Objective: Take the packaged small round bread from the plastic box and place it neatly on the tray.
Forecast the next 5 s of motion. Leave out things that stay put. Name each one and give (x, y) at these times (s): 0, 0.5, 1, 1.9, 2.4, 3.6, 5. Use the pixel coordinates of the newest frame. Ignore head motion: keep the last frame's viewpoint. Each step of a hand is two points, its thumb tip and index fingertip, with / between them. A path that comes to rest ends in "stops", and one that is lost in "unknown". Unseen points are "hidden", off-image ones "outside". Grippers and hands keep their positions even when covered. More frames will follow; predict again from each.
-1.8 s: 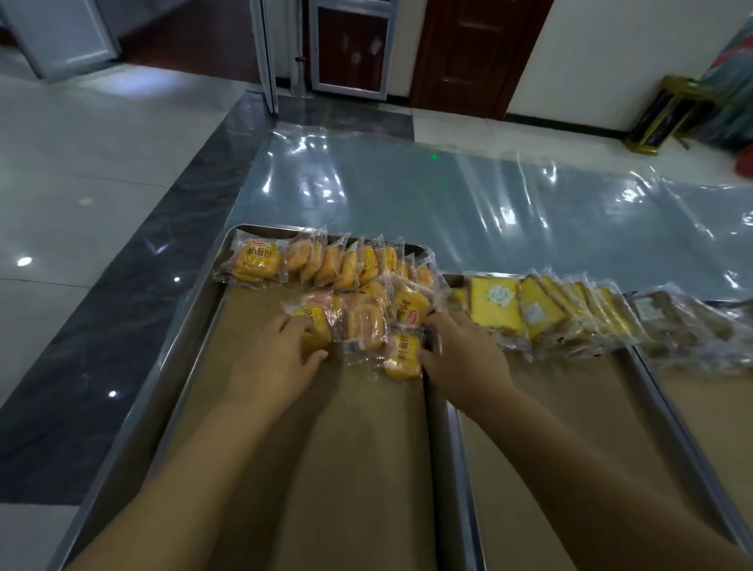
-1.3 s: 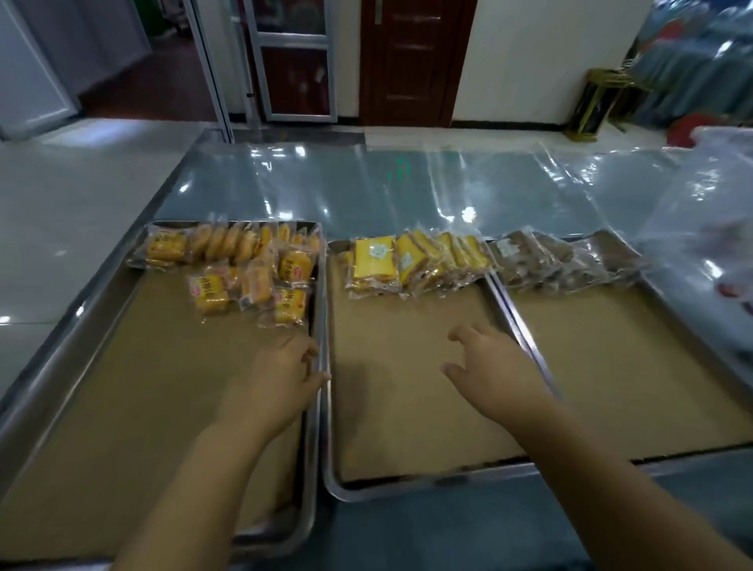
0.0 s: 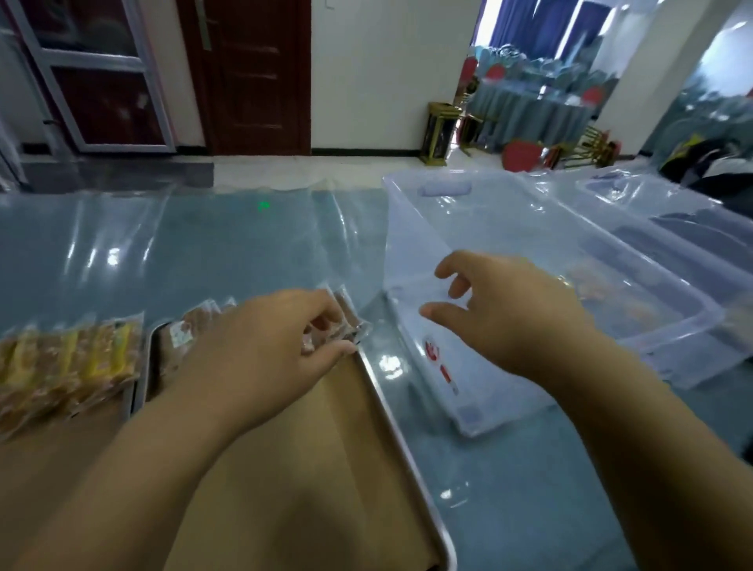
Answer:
packaged small round bread: hidden (560, 358) (560, 358) (514, 311) (518, 326) (527, 268) outside
packaged small round bread: hidden (501, 302) (501, 302) (493, 297) (491, 308) (513, 241) (16, 531)
packaged small round bread: hidden (481, 282) (481, 282) (481, 282) (485, 279) (487, 220) outside
packaged small round bread: hidden (481, 266) (481, 266) (481, 266) (480, 263) (476, 201) outside
packaged small round bread: hidden (481, 256) (481, 256) hidden hidden hidden outside
left hand: (358, 345)/(346, 326) (546, 271)/(520, 257) (515, 296)/(506, 284) (479, 255)/(481, 252) (479, 292)/(493, 264) (473, 208)/(474, 203) outside
right hand: (413, 297)/(429, 263) (550, 277)/(539, 255) (550, 349)/(525, 338) (508, 301)/(503, 297) (508, 312)/(500, 305) (505, 231)/(513, 237) outside/(9, 534)

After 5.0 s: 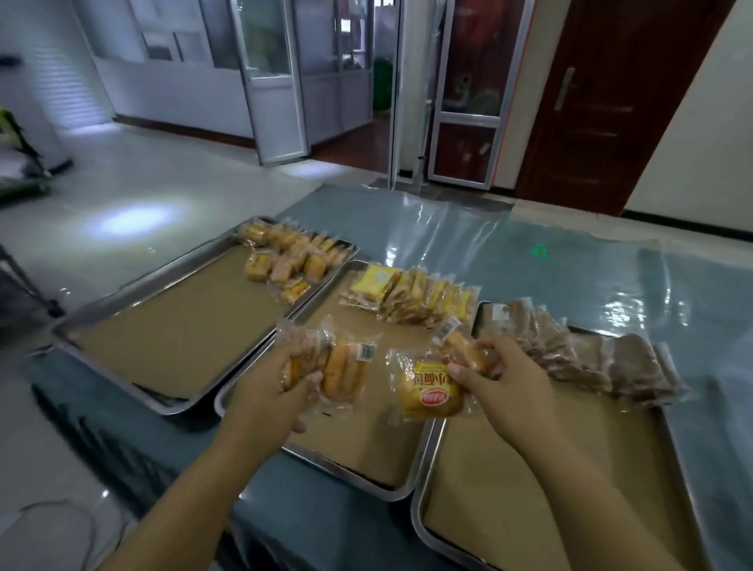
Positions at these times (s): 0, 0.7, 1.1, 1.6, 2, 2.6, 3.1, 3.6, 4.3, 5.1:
packaged small round bread: (428, 389) (287, 316) (240, 290) (235, 277) (235, 282) (207, 307) (191, 325) (192, 323) (172, 335) (150, 365)
packaged small round bread: (467, 350) (297, 278) (246, 257) (241, 246) (245, 255) (233, 286) (223, 328) (221, 329) (206, 360) (176, 389)
packaged small round bread: (345, 370) (240, 296) (208, 268) (236, 248) (240, 256) stops
packaged small round bread: (294, 367) (202, 297) (182, 266) (223, 239) (215, 242) (218, 250) stops
packaged small round bread: (314, 352) (217, 288) (195, 260) (232, 238) stops
left hand: (318, 374)/(322, 346) (218, 302)/(218, 283) (190, 266)/(195, 253) (227, 244)/(228, 225) (226, 252)/(214, 233) (197, 294)/(203, 287) (179, 310)/(184, 292) (186, 321)/(200, 310) (167, 340)/(183, 320) (148, 347)/(164, 338)
right hand: (449, 367)/(467, 348) (302, 304)/(308, 289) (254, 280)/(256, 270) (246, 267)/(247, 258) (245, 271)/(251, 262) (236, 290)/(240, 293) (221, 343)/(222, 337) (206, 334)/(221, 318) (174, 356)/(219, 345) (160, 356)/(198, 342)

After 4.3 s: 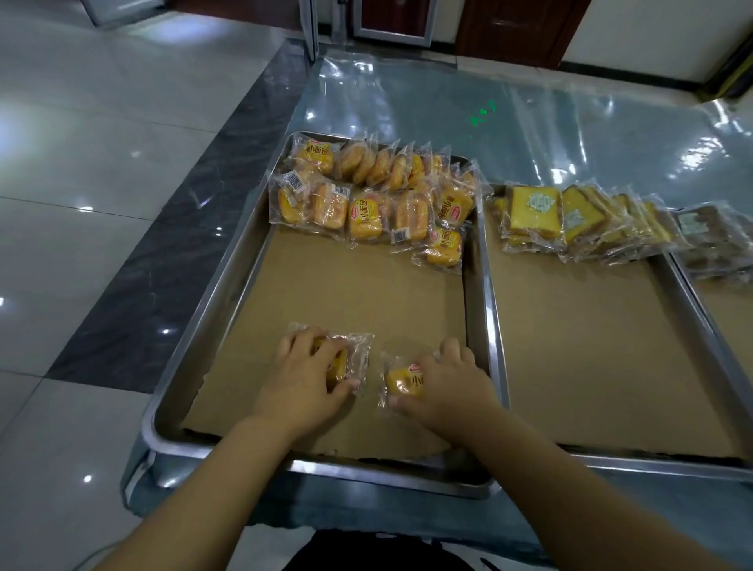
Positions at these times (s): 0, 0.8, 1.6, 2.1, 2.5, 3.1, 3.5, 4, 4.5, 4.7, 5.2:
packaged small round bread: (366, 218) (366, 218) (366, 218) (372, 226) (336, 279) (318, 311) (264, 364) (250, 394) (248, 403) stops
packaged small round bread: (411, 218) (411, 218) (411, 218) (413, 214) (402, 265) (400, 303) (397, 326) (329, 325) (328, 323) (328, 318) (290, 306)
packaged small round bread: (442, 246) (442, 246) (442, 246) (442, 246) (442, 246) (442, 246) (442, 246) (442, 246) (442, 246) (442, 246) (430, 255)
packaged small round bread: (331, 360) (346, 419) hidden hidden (337, 424) stops
packaged small round bread: (407, 380) (412, 437) hidden hidden (428, 439) stops
left hand: (359, 377)/(351, 338) (367, 405)/(362, 378) (377, 218)/(360, 198) (377, 236)/(364, 206) (323, 292)/(335, 253) (335, 309)/(337, 287) (278, 376)/(285, 334) (276, 355)/(282, 333) (340, 323)/(347, 306) (342, 320)/(344, 298) (312, 311)/(308, 282)
right hand: (388, 397)/(415, 356) (397, 413)/(410, 368) (423, 229)/(440, 216) (420, 223)/(427, 220) (420, 277)/(422, 273) (385, 312)/(389, 295) (384, 343)/(391, 307) (335, 338)/(333, 296) (378, 324)/(381, 303) (401, 303)/(410, 286) (419, 267)/(425, 237)

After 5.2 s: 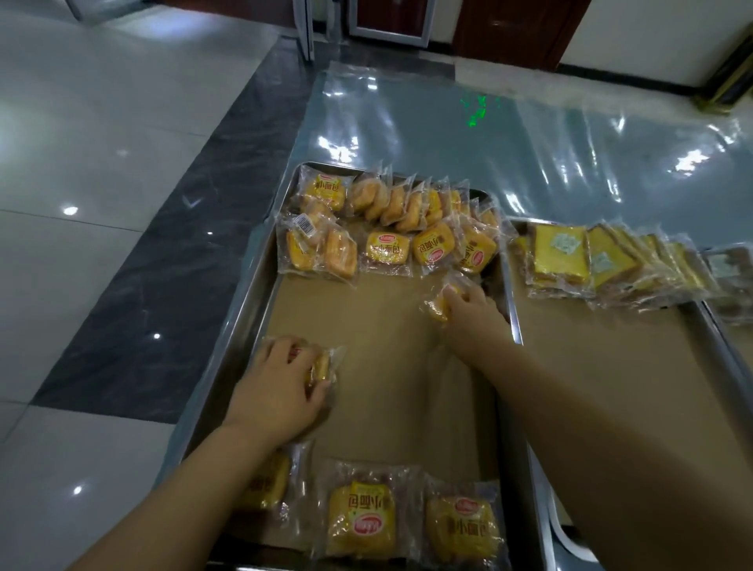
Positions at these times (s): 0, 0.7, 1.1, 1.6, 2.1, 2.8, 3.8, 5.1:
packaged small round bread: (304, 369) (273, 413) hidden hidden hidden (272, 410) stops
packaged small round bread: (449, 301) (366, 422) (365, 431) stops
packaged small round bread: (387, 248) (387, 248) (387, 248) (387, 248) (389, 247) (394, 317) (452, 361) (471, 363)
packaged small round bread: (433, 244) (433, 244) (433, 244) (433, 244) (439, 243) (461, 411) (464, 445) (464, 445)
packaged small round bread: (476, 251) (476, 251) (476, 251) (476, 251) (476, 251) (476, 251) (476, 251) (425, 284)
left hand: (330, 380)/(324, 344) (302, 429)/(299, 385) (330, 392)/(323, 355) (399, 282)/(395, 265) (391, 274)/(396, 246) (388, 344)/(403, 314) (423, 334)/(439, 326) (414, 286)/(396, 277)
right hand: (441, 321)/(447, 286) (347, 428)/(355, 387) (394, 385)/(404, 349) (471, 267)/(484, 268) (462, 241)/(461, 248) (434, 384)/(420, 354) (451, 380)/(446, 343) (488, 316)/(491, 310)

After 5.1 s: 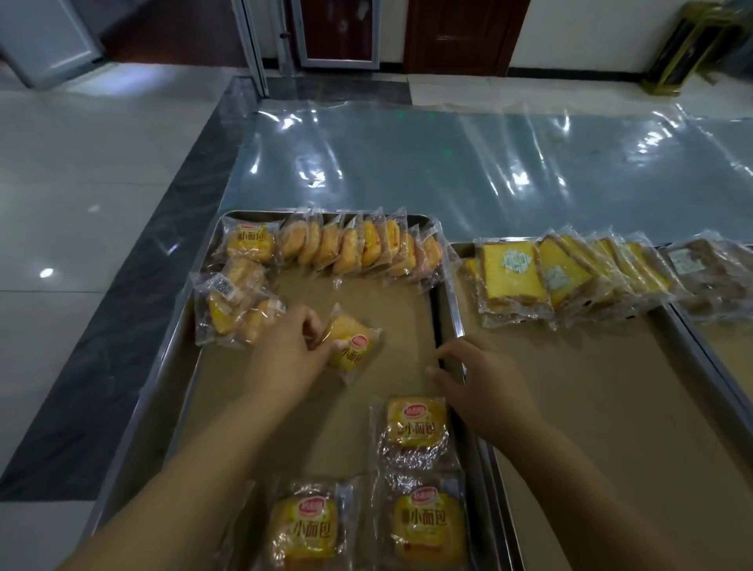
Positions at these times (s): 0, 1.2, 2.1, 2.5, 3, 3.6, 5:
packaged small round bread: (348, 343) (342, 426) stops
packaged small round bread: (259, 320) (259, 320) (282, 336) (301, 360) (257, 380) (244, 422) (245, 429)
packaged small round bread: (221, 313) (221, 313) (221, 313) (221, 313) (221, 313) (221, 313) (235, 321)
packaged small round bread: (235, 281) (235, 281) (235, 281) (235, 281) (235, 281) (235, 281) (327, 317)
left hand: (343, 342)/(318, 337) (291, 449)/(300, 406) (249, 347)/(252, 326) (246, 398)/(260, 383) (195, 438)/(209, 419) (183, 493)/(203, 474) (234, 346)/(253, 327)
right hand: (431, 364)/(436, 355) (350, 455)/(340, 394) (321, 392)/(335, 342) (312, 387)/(300, 364) (278, 404)/(266, 395) (265, 422)/(262, 408) (350, 302)/(338, 303)

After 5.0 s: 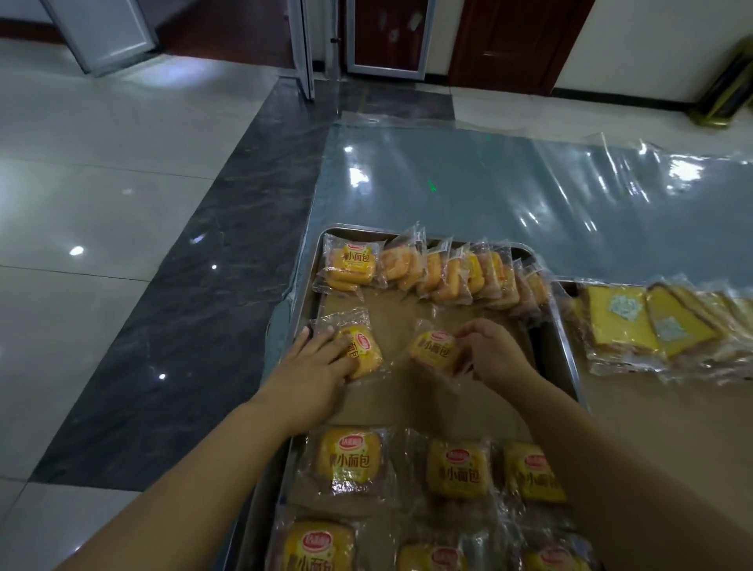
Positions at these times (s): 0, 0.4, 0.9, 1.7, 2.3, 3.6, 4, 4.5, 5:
packaged small round bread: (358, 350) (369, 360) (364, 372) (355, 374) stops
packaged small round bread: (437, 350) (444, 393) (438, 389) stops
packaged small round bread: (352, 261) (352, 261) (352, 261) (352, 261) (357, 264) (414, 346) (411, 337) (353, 318) (351, 325)
packaged small round bread: (397, 261) (397, 261) (397, 261) (397, 261) (404, 256) (510, 402) (507, 391) hidden hidden
packaged small round bread: (413, 268) (413, 268) (413, 268) (413, 268) (413, 268) (413, 268) (413, 268) (411, 269) (391, 289)
left hand: (349, 372)/(363, 354) (374, 380)/(377, 358) (378, 387)/(377, 351) (354, 293)/(354, 263) (339, 280)/(350, 250) (393, 363)/(406, 338) (437, 348)/(439, 331) (370, 337)/(373, 316) (366, 347)/(361, 318)
right hand: (465, 338)/(451, 338) (461, 372)/(451, 367) (416, 392)/(412, 368) (419, 280)/(428, 260) (422, 256)/(422, 258) (499, 401)/(516, 375) (497, 378)/(505, 361) (420, 284)/(430, 267) (422, 292)/(421, 300)

